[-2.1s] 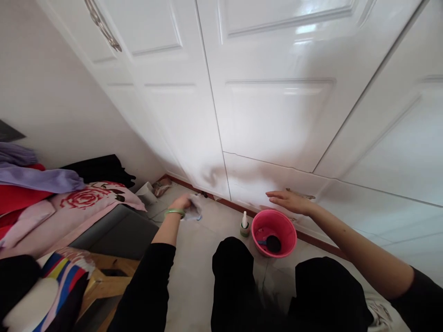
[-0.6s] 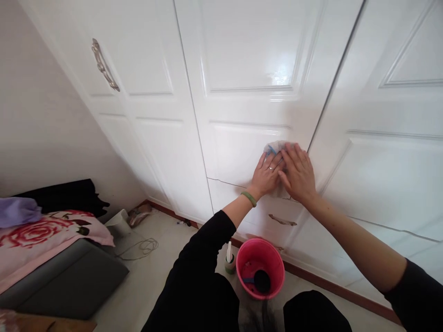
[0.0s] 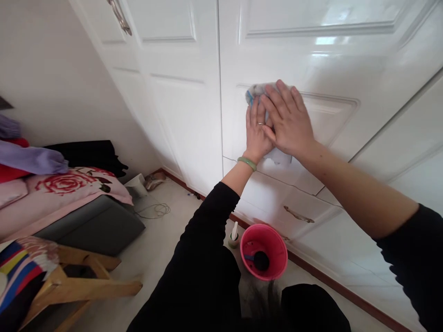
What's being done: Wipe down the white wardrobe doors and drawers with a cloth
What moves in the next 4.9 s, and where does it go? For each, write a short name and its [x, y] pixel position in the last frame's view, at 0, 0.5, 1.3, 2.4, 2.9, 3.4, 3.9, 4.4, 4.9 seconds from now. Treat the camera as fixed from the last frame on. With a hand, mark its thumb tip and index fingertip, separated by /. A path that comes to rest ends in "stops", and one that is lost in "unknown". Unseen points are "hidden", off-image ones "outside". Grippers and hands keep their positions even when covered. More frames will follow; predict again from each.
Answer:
grey cloth with blue trim: [267, 115] [236, 143] [245, 101] [229, 65] [230, 156] [214, 158] [291, 142] [282, 157] [278, 172]
left hand: [279, 122]/[274, 104] [258, 152]/[246, 140] [258, 114]/[249, 98] [242, 86]/[234, 73] [238, 162]/[232, 154] [219, 160]/[217, 152] [305, 162]/[305, 145] [287, 173]/[291, 163] [295, 189]/[297, 175]
right hand: [260, 128]/[259, 97] [232, 162]/[226, 138] [231, 130]/[228, 106] [218, 108]/[219, 73] [225, 177]/[222, 158] [223, 189]/[221, 170] [296, 182]/[306, 153] [273, 180]/[274, 157] [274, 193]/[270, 173]

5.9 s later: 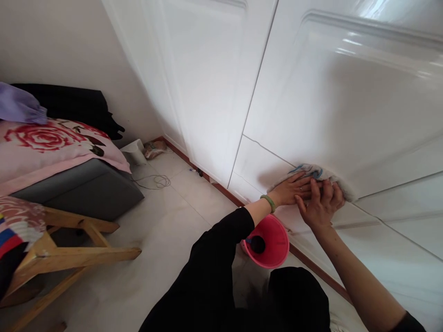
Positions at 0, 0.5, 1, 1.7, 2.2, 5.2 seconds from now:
grey cloth with blue trim: [315, 179] [259, 147] [245, 139] [313, 188] [302, 177] [242, 169]
left hand: [304, 196]/[315, 194] [258, 163]/[260, 153] [256, 155]/[251, 140] [315, 210]/[321, 196] [291, 196]/[298, 187] unknown
right hand: [296, 195]/[310, 179] [249, 163]/[247, 146] [237, 156]/[234, 139] [307, 207]/[317, 186] [296, 197]/[301, 176] [236, 181]/[233, 170]

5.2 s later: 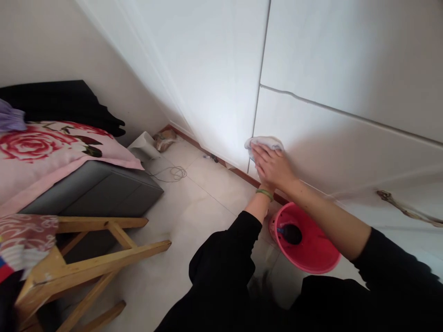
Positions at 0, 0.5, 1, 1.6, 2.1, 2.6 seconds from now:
grey cloth with blue trim: [263, 146] [264, 138] [285, 115] [296, 112] [440, 152] outside
right hand: [257, 164]/[251, 149] [257, 159]/[252, 141] [279, 158]/[286, 123] [290, 153]/[300, 118] [382, 192]/outside outside

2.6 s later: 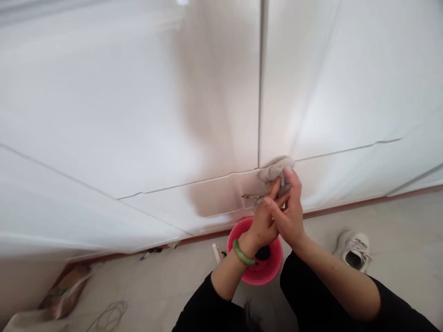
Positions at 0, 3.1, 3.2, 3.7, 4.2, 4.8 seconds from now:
grey cloth with blue trim: [277, 172] [242, 220] [247, 204] [167, 238] hidden hidden
wide white drawer with metal handle: [258, 190] [239, 206] [238, 207] [246, 207] [244, 200] [246, 200]
right hand: [266, 198]/[285, 169] [202, 199]/[200, 205] [202, 199]/[200, 205] [135, 218]/[135, 221] [168, 213]/[167, 211] [192, 208]/[189, 195]

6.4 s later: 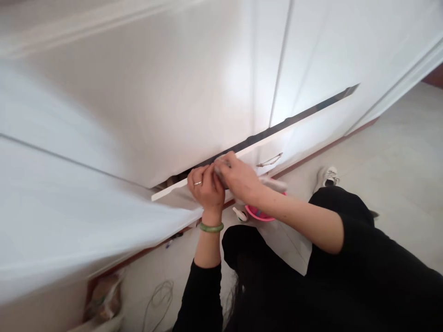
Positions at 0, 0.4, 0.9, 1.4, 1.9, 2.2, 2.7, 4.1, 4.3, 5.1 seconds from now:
grey cloth with blue trim: [232, 175] [266, 155] [300, 136] [296, 141] [302, 141] [332, 117] [358, 103] [349, 145] [324, 162] [293, 136]
wide white drawer with metal handle: [269, 151] [265, 157] [271, 150] [271, 148] [271, 148] [270, 148] [272, 145] [277, 146] [277, 146] [271, 145]
left hand: [214, 171]/[215, 163] [216, 169]/[217, 162] [264, 147]/[262, 139] [261, 146]/[257, 140] [259, 147]/[253, 141] [258, 147]/[251, 141] [256, 147]/[251, 140] [341, 161]/[323, 152] [317, 151]/[315, 156] [289, 135]/[287, 124]
right hand: [224, 170]/[218, 164] [271, 149]/[256, 142] [304, 130]/[291, 124] [303, 129]/[288, 124] [312, 124]/[298, 118] [333, 112]/[321, 107] [362, 98]/[351, 91] [348, 125]/[331, 134] [336, 141]/[321, 144] [270, 153]/[266, 137]

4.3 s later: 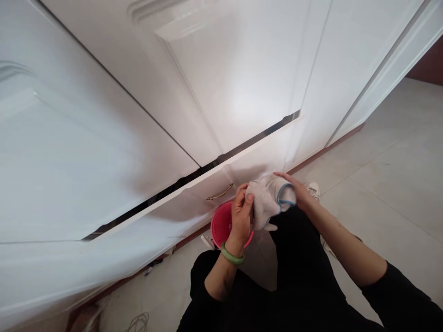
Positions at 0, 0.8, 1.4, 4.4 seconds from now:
grey cloth with blue trim: [269, 199] [244, 167] [272, 161] [262, 150]
left hand: [250, 193]/[256, 194] [223, 176]/[226, 163] [225, 180]/[225, 166] unknown
right hand: [283, 173]/[276, 173] [218, 189]/[216, 171] [266, 160]/[277, 147] [239, 157]/[240, 152]

